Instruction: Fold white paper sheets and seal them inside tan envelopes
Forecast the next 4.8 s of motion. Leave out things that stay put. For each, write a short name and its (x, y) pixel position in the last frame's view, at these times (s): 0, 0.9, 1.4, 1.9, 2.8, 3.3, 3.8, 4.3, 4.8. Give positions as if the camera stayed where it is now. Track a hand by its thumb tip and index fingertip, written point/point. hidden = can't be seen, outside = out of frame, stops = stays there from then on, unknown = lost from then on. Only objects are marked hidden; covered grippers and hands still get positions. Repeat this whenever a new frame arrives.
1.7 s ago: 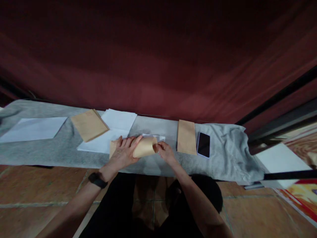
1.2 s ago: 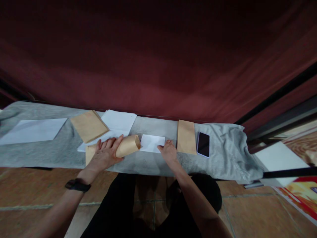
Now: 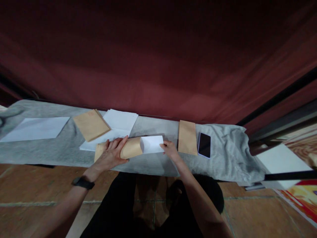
tan envelope: (120, 149) (138, 148) (139, 146) (143, 138) (150, 137) (150, 138) stops
left hand: (127, 158)/(127, 137) (141, 157)/(145, 137) (142, 155)/(146, 137) (144, 152)/(142, 151) (143, 143)/(143, 136) (145, 155)/(146, 147) (140, 155)/(146, 150) (139, 154)/(146, 150) (158, 133)/(157, 126)
right hand: (159, 145)/(160, 150) (157, 149)/(155, 150) (156, 147)/(155, 149) (158, 144)/(155, 145) (160, 144)/(160, 143) (161, 149)/(158, 146) stops

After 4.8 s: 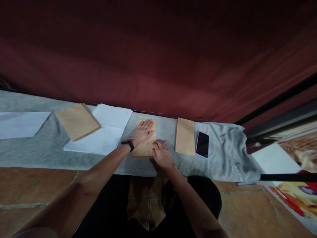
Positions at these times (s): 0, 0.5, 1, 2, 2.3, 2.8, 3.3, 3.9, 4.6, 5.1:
left hand: (153, 132)/(153, 124) (152, 145)/(155, 136) (151, 168)/(155, 156) (151, 176)/(155, 157) (151, 176)/(155, 158) (150, 176)/(153, 161) (142, 152)/(147, 145) (152, 134)/(154, 126) (146, 153)/(150, 144) (141, 154)/(146, 148)
right hand: (154, 150)/(151, 145) (156, 147)/(153, 146) (153, 148)/(149, 144) (142, 135)/(141, 128) (141, 139)/(140, 131) (143, 155)/(140, 149) (146, 162)/(145, 151) (145, 163)/(145, 151) (149, 159)/(144, 155) (149, 156)/(145, 153)

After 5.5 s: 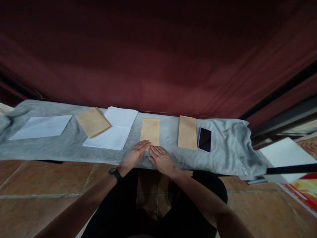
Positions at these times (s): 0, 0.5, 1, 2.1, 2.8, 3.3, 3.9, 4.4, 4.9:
left hand: (146, 151)/(151, 145) (146, 162)/(148, 149) (152, 165)/(153, 150) (147, 164)/(147, 151) (156, 137)/(155, 128) (159, 128)/(157, 120) (155, 142)/(158, 135) (143, 151)/(142, 142) (146, 148)/(142, 139)

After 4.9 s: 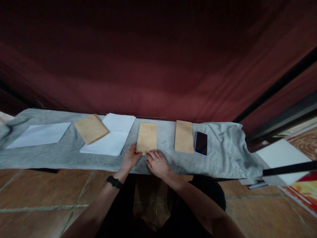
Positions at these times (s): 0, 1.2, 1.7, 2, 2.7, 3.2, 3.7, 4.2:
left hand: (143, 153)/(140, 145) (143, 152)/(140, 144) (154, 142)/(155, 134) (157, 133)/(157, 127) (157, 146)/(160, 138) (157, 158)/(159, 149) (155, 170)/(157, 158) (155, 172)/(157, 160)
right hand: (147, 162)/(145, 155) (151, 156)/(149, 152) (145, 169)/(147, 155) (147, 165)/(146, 155) (154, 152)/(150, 154) (156, 146)/(152, 145) (153, 151)/(150, 146) (150, 153)/(148, 148)

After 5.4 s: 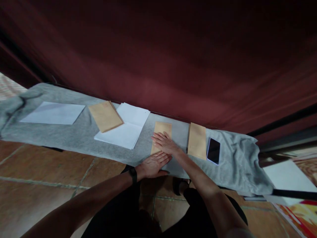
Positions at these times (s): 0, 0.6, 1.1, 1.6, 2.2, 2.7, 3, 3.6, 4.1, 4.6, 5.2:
left hand: (168, 175)/(171, 159) (167, 175)/(172, 159) (167, 174)/(170, 160) (162, 174)/(166, 162) (168, 147)/(169, 139) (171, 132)/(170, 126) (171, 141)/(172, 134) (168, 158)/(172, 150) (167, 169)/(168, 156) (160, 166)/(158, 154) (166, 155)/(169, 152)
right hand: (156, 143)/(152, 138) (158, 131)/(160, 124) (162, 144)/(161, 137) (163, 167)/(163, 155) (164, 164)/(162, 156) (167, 162)/(162, 158) (167, 162)/(163, 159) (172, 150)/(168, 151) (168, 153)/(167, 145) (170, 152)/(171, 144) (175, 150)/(172, 146)

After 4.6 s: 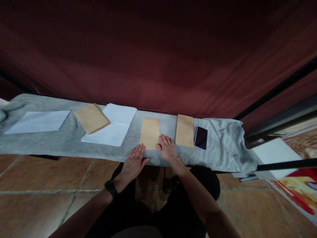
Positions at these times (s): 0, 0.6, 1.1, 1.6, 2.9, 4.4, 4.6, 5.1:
tan envelope: (150, 134) (150, 134) (145, 127) (150, 134) stops
left hand: (148, 159)/(146, 148) (153, 148)/(158, 145) (140, 138)/(138, 141) (143, 148)/(144, 155) (157, 140)/(160, 133) (147, 163)/(152, 150) (146, 162)/(151, 150) (146, 163)/(150, 147)
right hand: (158, 145)/(159, 137) (163, 142)/(160, 139) (162, 140)/(159, 135) (146, 158)/(146, 149) (154, 152)/(150, 151) (158, 148)/(154, 147) (158, 147)/(154, 145) (146, 159)/(150, 146)

